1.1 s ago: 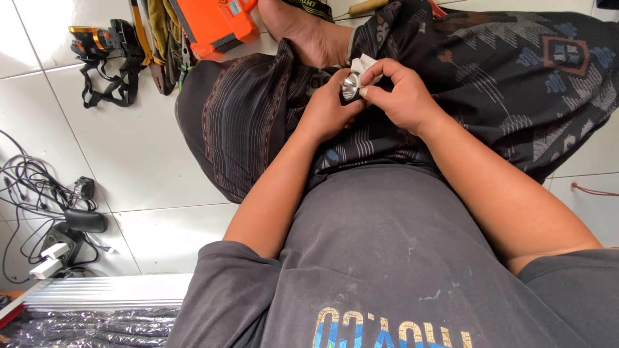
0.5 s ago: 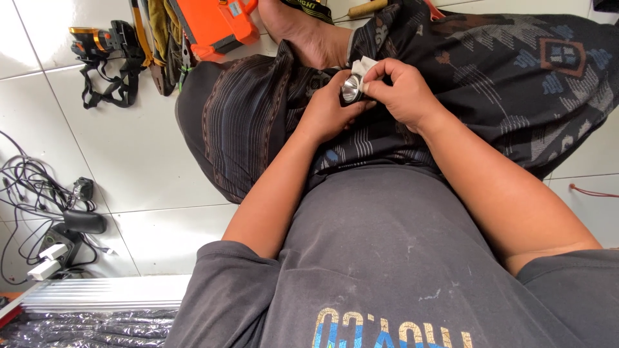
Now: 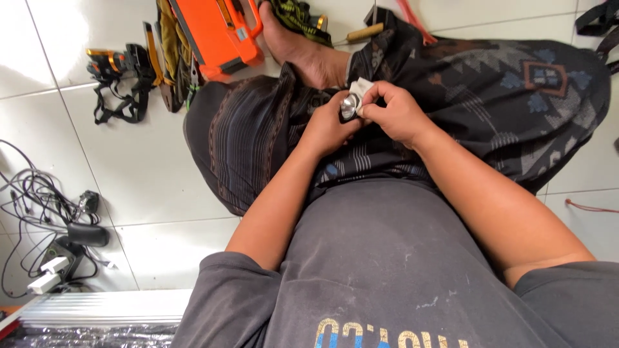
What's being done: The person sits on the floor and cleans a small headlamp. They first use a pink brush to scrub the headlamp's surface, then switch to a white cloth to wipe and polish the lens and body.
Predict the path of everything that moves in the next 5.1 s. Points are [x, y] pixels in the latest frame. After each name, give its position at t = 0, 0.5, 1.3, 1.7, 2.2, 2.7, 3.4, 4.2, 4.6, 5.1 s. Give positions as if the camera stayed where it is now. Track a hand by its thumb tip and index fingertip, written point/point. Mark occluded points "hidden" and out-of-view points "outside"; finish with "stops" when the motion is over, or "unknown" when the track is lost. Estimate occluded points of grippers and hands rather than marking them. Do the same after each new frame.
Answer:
white cloth: [362, 90] [366, 87] [374, 85] [372, 97] stops
right hand: [362, 110]/[363, 105] [372, 89]/[371, 84] [377, 95]/[376, 88] [360, 118]/[358, 113] [364, 109]/[363, 105] [360, 109]/[362, 105] [361, 110]/[360, 104] [365, 112]/[357, 105] [365, 113]/[354, 104] [367, 121]/[357, 110]

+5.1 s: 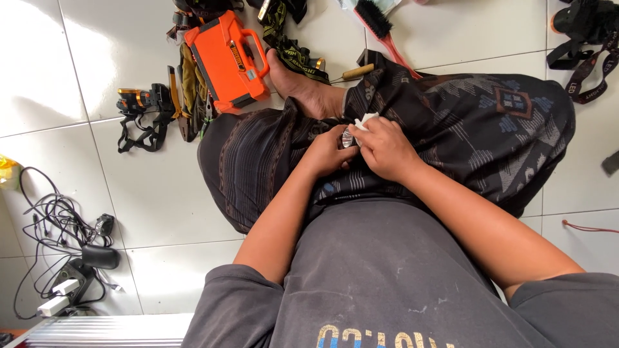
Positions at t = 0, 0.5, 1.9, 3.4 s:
small black headlamp with silver reflector: [347, 139] [346, 139] [345, 140] [320, 32]
white cloth: [365, 123] [364, 121] [364, 122] [356, 15]
left hand: [361, 150]/[351, 130] [360, 145]/[350, 124] [357, 148]/[348, 132] [316, 15]/[325, 15]
right hand: [362, 144]/[353, 134] [361, 144]/[353, 135] [359, 151]/[351, 139] [359, 4]/outside

